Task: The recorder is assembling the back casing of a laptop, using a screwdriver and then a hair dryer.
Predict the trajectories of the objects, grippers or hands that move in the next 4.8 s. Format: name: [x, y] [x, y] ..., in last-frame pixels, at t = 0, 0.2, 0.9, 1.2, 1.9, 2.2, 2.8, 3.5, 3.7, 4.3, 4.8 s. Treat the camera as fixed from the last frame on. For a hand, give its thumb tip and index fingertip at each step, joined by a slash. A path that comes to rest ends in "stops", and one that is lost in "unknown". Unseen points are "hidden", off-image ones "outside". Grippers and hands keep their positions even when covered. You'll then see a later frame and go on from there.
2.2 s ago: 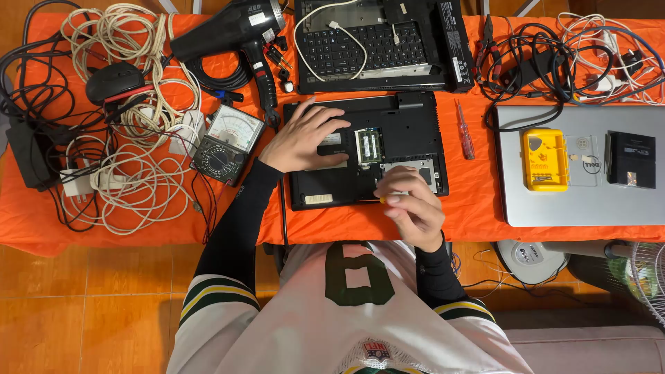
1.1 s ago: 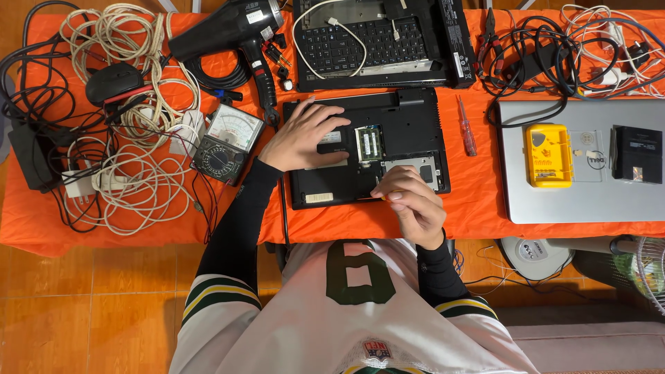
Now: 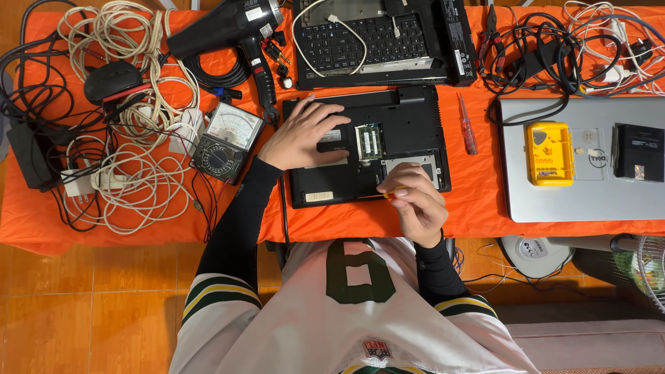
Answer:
right hand: [389, 198]/[393, 190] [389, 200]/[391, 189] [392, 198]/[394, 189] [398, 194]/[398, 184] [389, 199]/[398, 187] [386, 201]/[407, 182] [394, 199]/[399, 183] [399, 191]/[405, 174] stops

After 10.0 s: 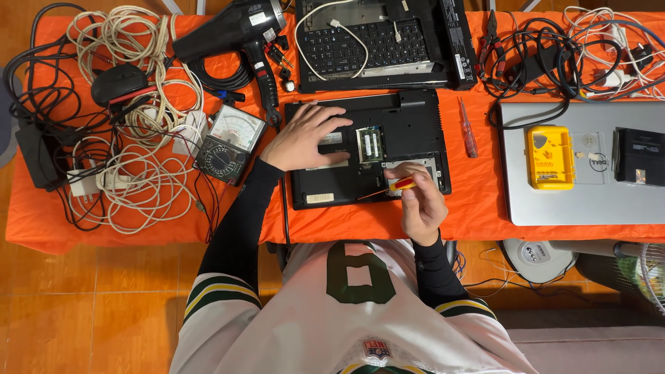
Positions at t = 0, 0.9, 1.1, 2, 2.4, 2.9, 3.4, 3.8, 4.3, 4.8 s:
right hand: [405, 191]/[412, 171] [402, 195]/[407, 180] [394, 205]/[407, 189] [398, 198]/[404, 184] [399, 194]/[406, 181] [401, 196]/[405, 183] [399, 199]/[405, 180] [401, 196]/[407, 183] [396, 198]/[406, 185] [402, 196]/[410, 176]

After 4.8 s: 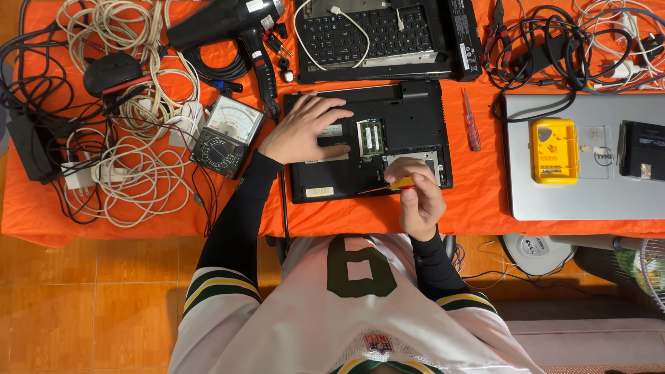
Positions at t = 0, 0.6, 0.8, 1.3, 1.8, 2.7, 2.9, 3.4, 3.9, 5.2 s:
right hand: [405, 191]/[414, 171] [405, 190]/[410, 177] [400, 197]/[414, 178] [399, 196]/[410, 180] [401, 194]/[411, 179] [401, 191]/[412, 174] [395, 194]/[408, 178] [391, 200]/[409, 188] [404, 202]/[411, 181] [396, 200]/[410, 183]

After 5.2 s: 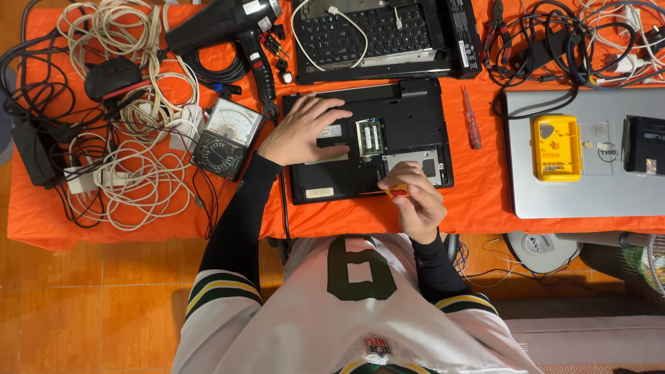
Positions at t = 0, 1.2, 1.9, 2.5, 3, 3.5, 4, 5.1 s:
yellow and red screwdriver: [393, 191] [388, 191] [387, 192] [383, 192] [383, 183] [383, 181] [384, 179] [379, 188]
right hand: [395, 199]/[409, 182] [382, 198]/[395, 186] [387, 199]/[396, 184] [378, 195]/[386, 186] [381, 183]/[391, 174] [381, 183]/[389, 171] [383, 181]/[391, 169] [378, 192]/[385, 177]

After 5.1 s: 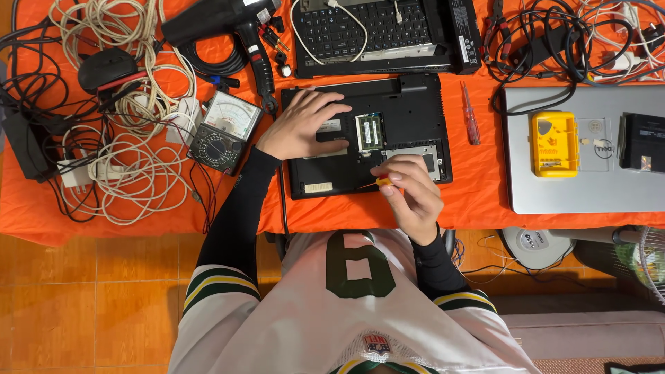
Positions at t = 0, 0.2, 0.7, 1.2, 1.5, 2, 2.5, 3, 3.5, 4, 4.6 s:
right hand: [380, 185]/[387, 170] [379, 186]/[387, 174] [379, 185]/[390, 175] [375, 192]/[384, 180] [373, 194]/[381, 182] [375, 196]/[384, 184] [376, 196]/[385, 185] [378, 193]/[385, 182] [376, 200]/[382, 193] [382, 197]/[390, 184] [379, 202]/[384, 192]

